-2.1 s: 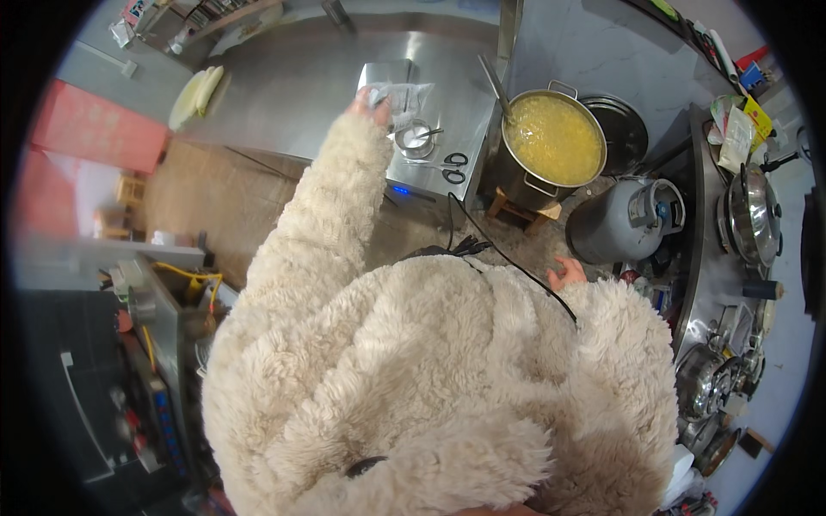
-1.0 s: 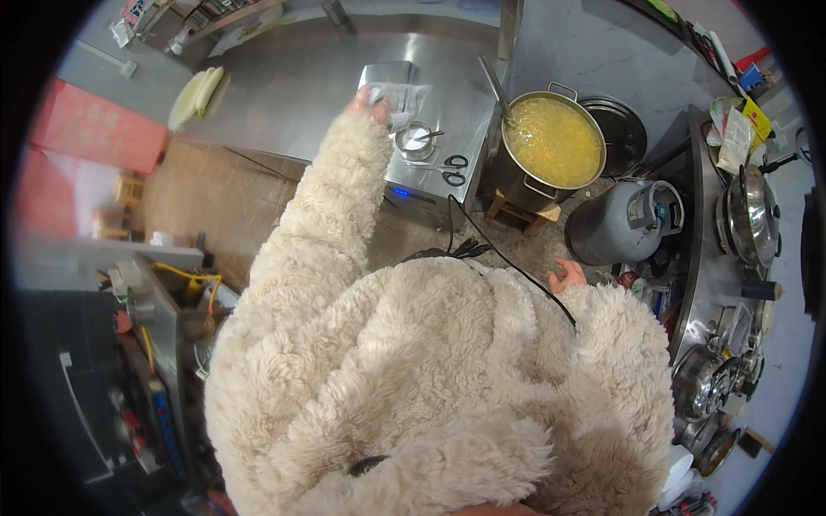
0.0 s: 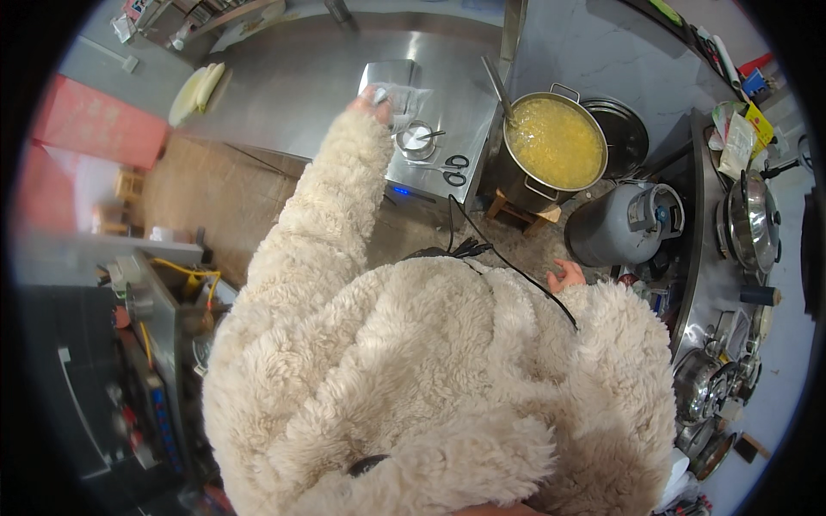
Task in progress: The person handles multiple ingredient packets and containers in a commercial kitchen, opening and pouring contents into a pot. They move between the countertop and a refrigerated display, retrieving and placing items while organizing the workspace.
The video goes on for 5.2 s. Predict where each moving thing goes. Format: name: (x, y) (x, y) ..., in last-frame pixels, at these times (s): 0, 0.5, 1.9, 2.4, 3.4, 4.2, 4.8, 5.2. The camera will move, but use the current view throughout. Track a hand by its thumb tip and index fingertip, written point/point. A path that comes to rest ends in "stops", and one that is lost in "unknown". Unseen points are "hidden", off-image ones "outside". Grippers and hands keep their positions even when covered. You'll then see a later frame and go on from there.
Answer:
left hand: (392, 97)/(384, 89) (392, 107)/(386, 100) (389, 98)/(382, 90) (393, 95)/(387, 87) (392, 102)/(386, 95) (378, 107)/(372, 101) (381, 100)/(375, 94) (388, 95)/(382, 89)

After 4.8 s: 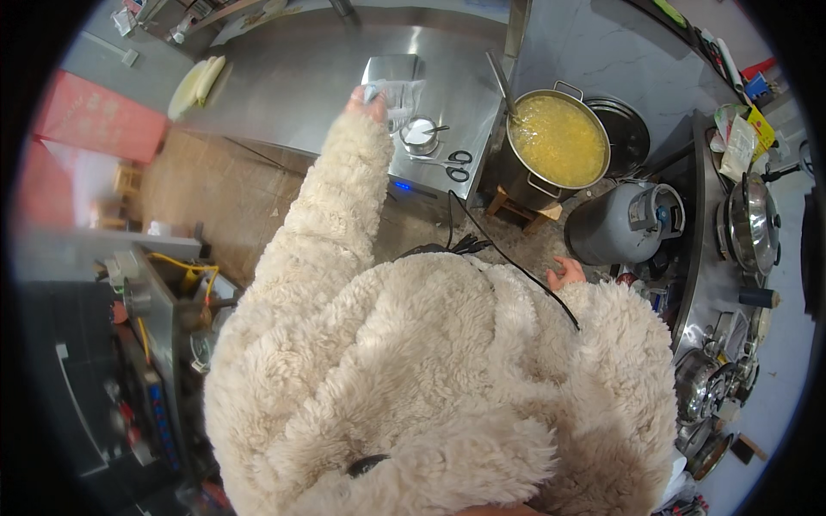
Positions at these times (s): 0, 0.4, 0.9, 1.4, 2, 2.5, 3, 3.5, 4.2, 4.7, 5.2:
white seasoning packet: (399, 98) (405, 94) (413, 100) (411, 109) (399, 107) (411, 96) (394, 103) (375, 118) (384, 129) (387, 128) (382, 117)
left hand: (385, 92)/(379, 86) (392, 88)/(387, 82) (400, 91)/(393, 86) (396, 100)/(390, 95) (387, 101)/(379, 95) (398, 87)/(393, 82) (383, 99)/(376, 94) (376, 116)/(369, 109) (382, 134)/(376, 127) (380, 138)/(376, 131) (381, 142)/(379, 135)

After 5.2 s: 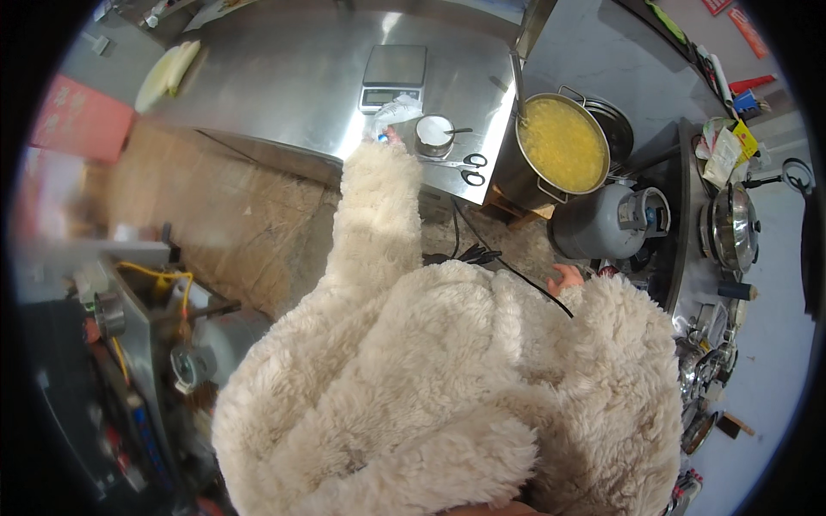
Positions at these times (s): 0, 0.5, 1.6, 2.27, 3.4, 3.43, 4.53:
white seasoning packet: (396, 114) (409, 131) (612, 427) (623, 484) outside outside (630, 508)
left hand: (395, 141)/(390, 133) (406, 151)/(403, 143) (558, 338)/(565, 322) (568, 372)/(582, 330) (583, 482)/(589, 479) (584, 483)/(589, 480) (637, 467)/(636, 465)
right hand: (548, 278)/(555, 264) (506, 185)/(505, 169) (613, 335)/(619, 334) (614, 405)/(615, 405) (596, 509)/(597, 510) (597, 511)/(598, 511) (617, 501)/(615, 502)

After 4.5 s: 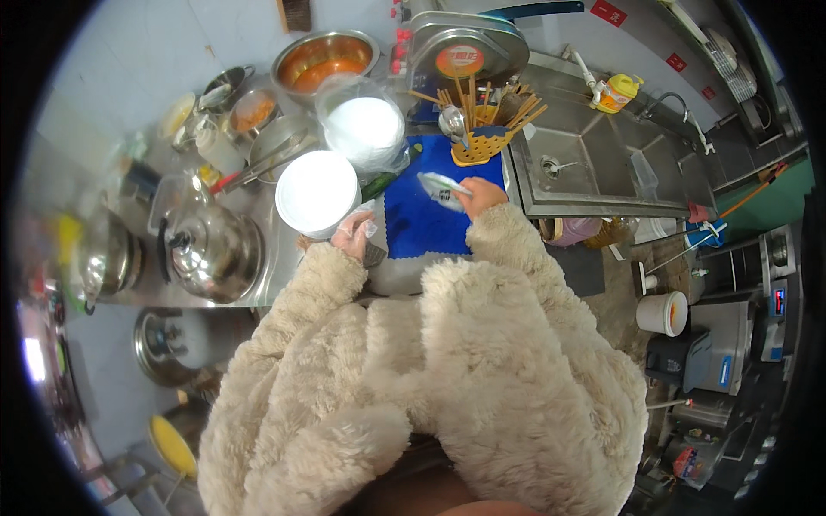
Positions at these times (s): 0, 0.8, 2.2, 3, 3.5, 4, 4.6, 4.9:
white seasoning packet: (443, 191) (458, 167) stops
left hand: (363, 222)/(368, 213) (370, 257)/(364, 245) outside outside outside outside outside outside
right hand: (456, 194)/(462, 191) (477, 188)/(498, 163) outside outside (225, 502)/(228, 500) (212, 503)/(213, 498) (222, 497)/(222, 489) (230, 486)/(228, 477)

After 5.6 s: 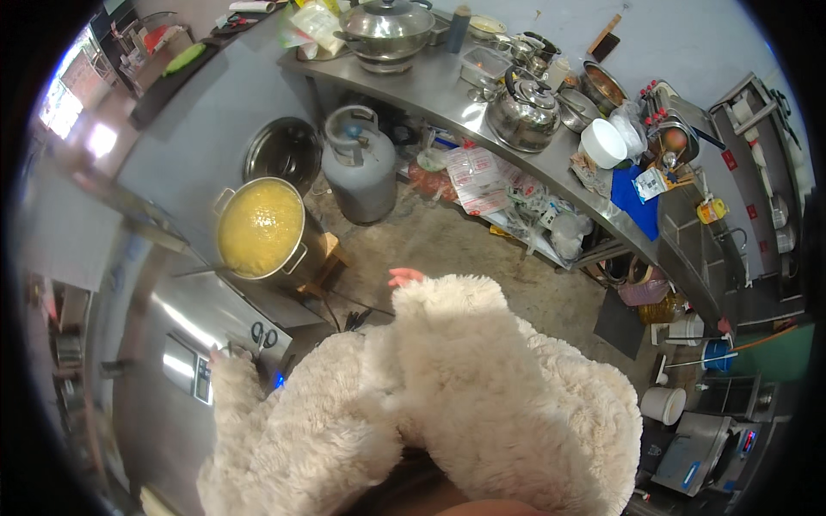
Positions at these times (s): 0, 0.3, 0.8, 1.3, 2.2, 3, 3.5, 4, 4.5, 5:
small steel seasoning cup with spoon: (237, 352) (234, 355) (229, 282) (414, 107) hidden hidden hidden hidden (480, 38) (480, 38)
left hand: (244, 359)/(214, 346) (243, 363)/(219, 350) (246, 294)/(227, 262) (412, 126)/(419, 94) (494, 34)/(497, 22) (482, 39)/(485, 29) (480, 40)/(483, 30) (485, 28)/(489, 17) (493, 46)/(492, 45) (495, 93)/(479, 102)
right hand: (398, 279)/(394, 273) (366, 281)/(362, 276) (388, 258)/(382, 254) (498, 199)/(488, 198) (524, 174)/(518, 171) (514, 185)/(509, 184) (508, 194)/(503, 192) (520, 185)/(516, 184) (532, 193)/(526, 191) (561, 190)/(557, 192)

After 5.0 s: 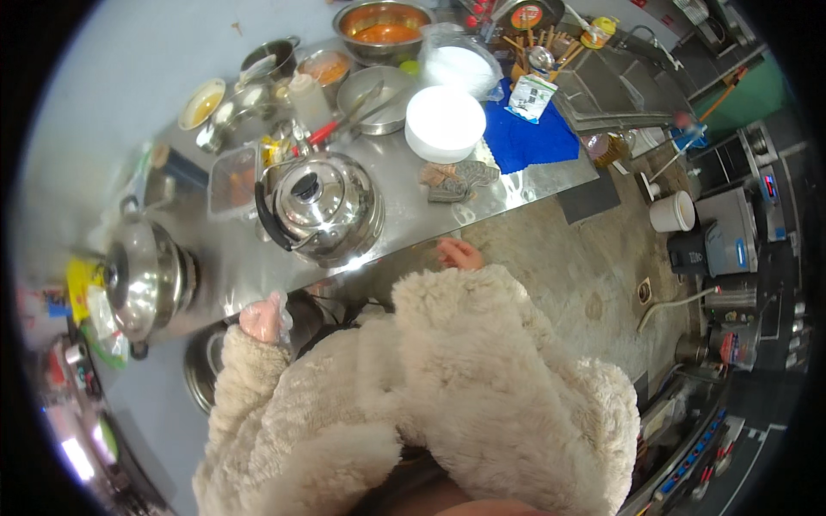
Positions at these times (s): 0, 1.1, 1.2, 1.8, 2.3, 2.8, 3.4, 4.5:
white seasoning packet: (530, 98) (528, 103) (527, 102) (574, 113) (492, 62) (246, 69) (227, 91) (220, 102)
left hand: (275, 294)/(278, 325) (386, 302)/(398, 331) (391, 302)/(404, 330) (346, 344)/(357, 374) (267, 409)/(282, 426) (246, 441)/(265, 451) (236, 437)/(254, 447) (247, 439)/(267, 448)
right hand: (444, 245)/(441, 241) (517, 123)/(535, 121) (519, 124)/(535, 123) (569, 129)/(573, 132) (498, 84)/(480, 79) (259, 63)/(251, 70) (225, 99)/(236, 94) (224, 107)/(241, 80)

